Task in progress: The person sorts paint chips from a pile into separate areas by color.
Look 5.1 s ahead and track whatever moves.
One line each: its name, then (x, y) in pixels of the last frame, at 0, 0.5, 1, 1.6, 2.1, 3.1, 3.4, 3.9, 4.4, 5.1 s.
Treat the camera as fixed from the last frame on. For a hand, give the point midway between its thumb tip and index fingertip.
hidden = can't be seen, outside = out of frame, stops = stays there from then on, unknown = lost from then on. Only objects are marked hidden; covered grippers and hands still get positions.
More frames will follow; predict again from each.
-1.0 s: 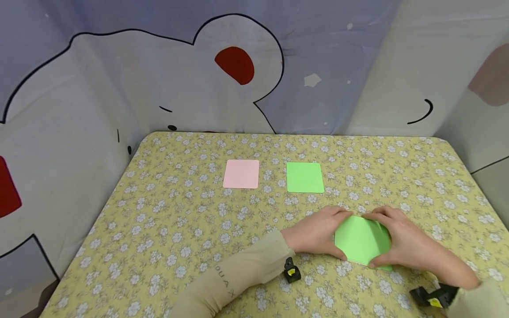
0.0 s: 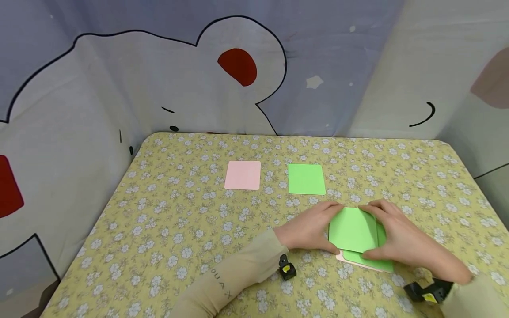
green paint chip: (353, 230) (345, 220) (336, 208) (326, 201) (318, 192) (308, 175) (306, 177) stops
left hand: (338, 226) (330, 216) (321, 206) (311, 198) (305, 190) (298, 174) stops
right hand: (354, 229) (346, 218) (339, 207) (330, 201) (323, 191) (313, 175) (311, 176) (310, 177) (310, 177) (316, 176)

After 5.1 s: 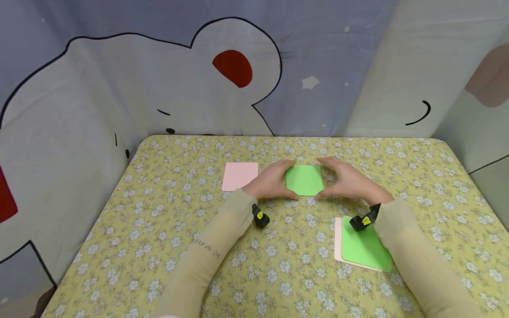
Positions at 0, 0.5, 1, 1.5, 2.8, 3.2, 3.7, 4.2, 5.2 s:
left hand: (294, 178) (299, 182) (305, 188) (315, 196) (348, 229) (351, 236) stops
right hand: (313, 177) (321, 178) (332, 183) (342, 189) (365, 228) (368, 242) (366, 243) (365, 244) (361, 238)

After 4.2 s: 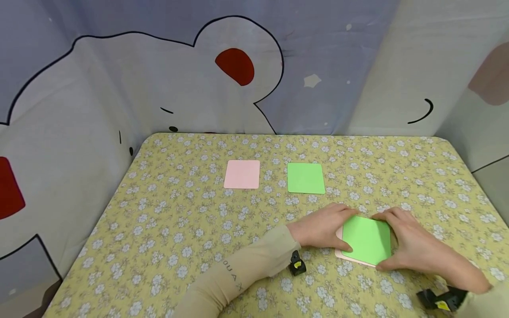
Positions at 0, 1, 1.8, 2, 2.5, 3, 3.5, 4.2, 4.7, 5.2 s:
green paint chip: (367, 240) (365, 236) (352, 224) (346, 218) (329, 200) (314, 179) (307, 176) stops
left hand: (352, 230) (351, 232) (339, 219) (333, 213) (317, 196) (302, 178) (297, 175) (297, 176) (304, 182) (318, 194)
right hand: (366, 242) (362, 236) (353, 225) (348, 217) (332, 200) (317, 179) (310, 176) (312, 176) (323, 180) (340, 190)

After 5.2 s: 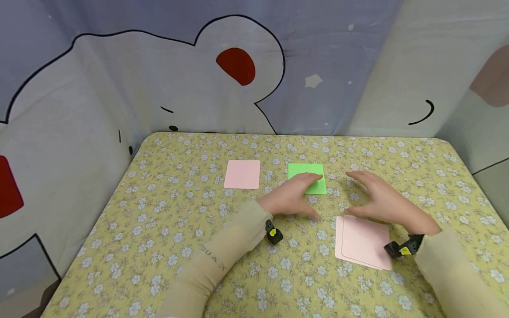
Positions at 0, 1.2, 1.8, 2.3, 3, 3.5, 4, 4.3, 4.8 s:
pink paint chip: (366, 242) (366, 242) (366, 243) (367, 243) (365, 237) (358, 233) (337, 221) (321, 214) (293, 202)
left hand: (318, 195) (352, 233) (354, 235) (354, 235) (351, 231) (346, 228) (326, 216) (310, 209) (284, 199)
right hand: (340, 191) (369, 234) (367, 242) (366, 243) (366, 237) (360, 234) (340, 221) (324, 214) (298, 203)

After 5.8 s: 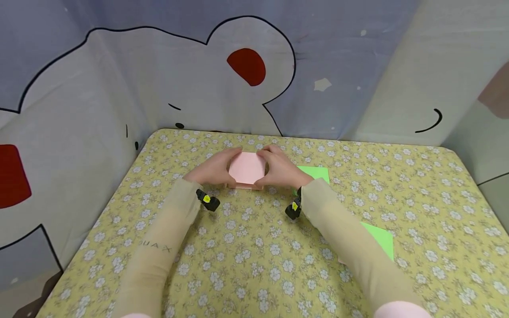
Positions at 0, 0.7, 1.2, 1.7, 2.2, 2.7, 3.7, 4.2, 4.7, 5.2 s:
left hand: (238, 166) (239, 170) (261, 172) (280, 183) (293, 193) (310, 206) (349, 234) stops
right hand: (253, 168) (253, 170) (276, 167) (302, 172) (318, 181) (337, 193) (369, 228) (367, 242) stops

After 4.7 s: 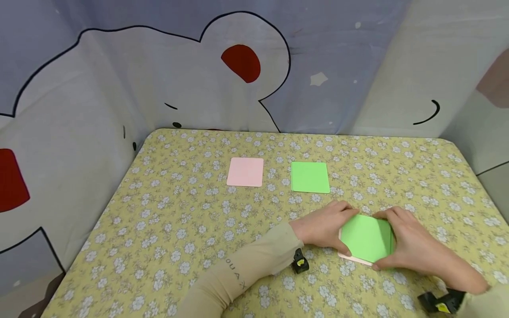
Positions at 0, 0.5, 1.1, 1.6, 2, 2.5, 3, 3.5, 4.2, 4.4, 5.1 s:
green paint chip: (366, 238) (364, 234) (352, 220) (337, 206) (324, 195) (314, 177) stops
left hand: (351, 231) (351, 230) (340, 216) (325, 202) (313, 192) (303, 176) (300, 174) (300, 175) (308, 184) (310, 187) (325, 204)
right hand: (366, 238) (365, 235) (354, 220) (340, 206) (328, 195) (318, 178) (313, 176) (314, 176) (329, 183) (333, 188) (353, 205)

